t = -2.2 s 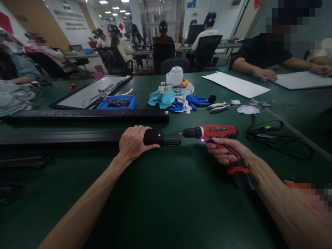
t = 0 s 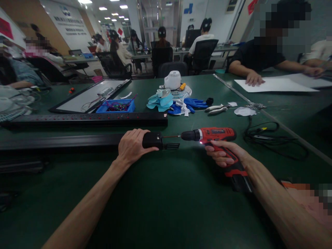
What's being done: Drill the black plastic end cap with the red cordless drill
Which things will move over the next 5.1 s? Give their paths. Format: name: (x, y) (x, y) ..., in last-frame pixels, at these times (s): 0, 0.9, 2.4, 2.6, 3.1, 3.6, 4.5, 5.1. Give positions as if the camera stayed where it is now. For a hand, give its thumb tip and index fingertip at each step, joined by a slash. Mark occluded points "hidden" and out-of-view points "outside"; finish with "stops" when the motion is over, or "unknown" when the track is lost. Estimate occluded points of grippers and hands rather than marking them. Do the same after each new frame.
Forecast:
red cordless drill: (217, 143) (218, 144) (222, 143) (222, 143) (222, 143) (221, 143) (226, 143) (229, 143)
left hand: (159, 148)/(149, 133) (159, 148)/(149, 133) (167, 148)/(168, 136) (167, 147)/(167, 137) (167, 146)/(166, 136) (167, 146)/(166, 137) (166, 137)/(165, 137) (171, 134)/(171, 134)
right hand: (211, 142)/(213, 149) (212, 142)/(213, 149) (214, 139)/(200, 138) (216, 139)/(202, 141) (215, 142)/(207, 145) (214, 143)/(207, 146) (220, 143)/(212, 146) (223, 142)/(215, 144)

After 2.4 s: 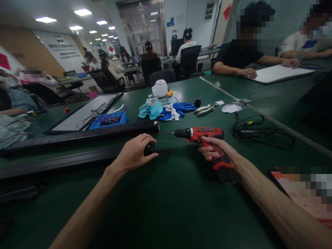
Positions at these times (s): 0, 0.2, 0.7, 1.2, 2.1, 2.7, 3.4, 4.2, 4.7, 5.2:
left hand: (157, 154)/(157, 142) (157, 153)/(156, 143) (158, 152)/(156, 143) (157, 152)/(156, 144) (155, 144)/(155, 144) (160, 140)/(160, 140) (154, 145)/(152, 141) (155, 145)/(154, 142) (158, 150)/(158, 134) (157, 154)/(157, 139)
right hand: (201, 139)/(189, 140) (202, 139)/(191, 142) (202, 142)/(195, 146) (201, 143)/(195, 147) (205, 142)/(199, 147) (209, 141)/(202, 144) (206, 146)/(199, 151) (205, 147)/(199, 151) (206, 147)/(200, 152) (205, 144)/(199, 148)

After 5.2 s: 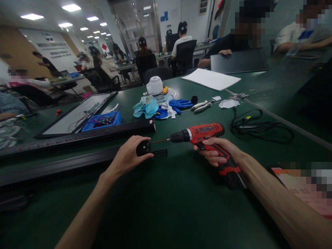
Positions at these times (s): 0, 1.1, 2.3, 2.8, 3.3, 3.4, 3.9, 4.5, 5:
red cordless drill: (209, 140) (206, 139) (205, 140) (203, 140) (200, 140) stops
right hand: (203, 142)/(196, 147) (199, 142)/(193, 148) (197, 142)/(191, 148) (196, 142)/(194, 148) (193, 142)/(191, 148) stops

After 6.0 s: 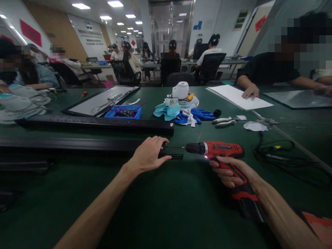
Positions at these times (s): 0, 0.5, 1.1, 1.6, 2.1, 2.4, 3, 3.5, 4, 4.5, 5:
right hand: (217, 157)/(217, 165) (216, 157)/(218, 165) (215, 157)/(218, 165) (215, 157)/(217, 165) (215, 157)/(217, 166) (215, 157)/(217, 166) (215, 158)/(217, 166) (215, 158)/(215, 166) (217, 156)/(208, 163) stops

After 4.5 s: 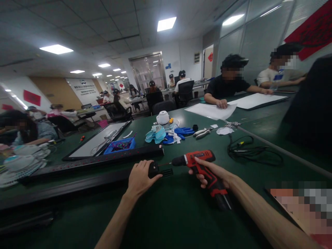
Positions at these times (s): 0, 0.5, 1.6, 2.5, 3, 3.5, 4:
right hand: (193, 158)/(190, 172) (193, 157)/(189, 170) (193, 157)/(190, 170) (192, 158)/(190, 171) (192, 163)/(192, 171) (191, 165)/(192, 171) (191, 166)/(191, 171)

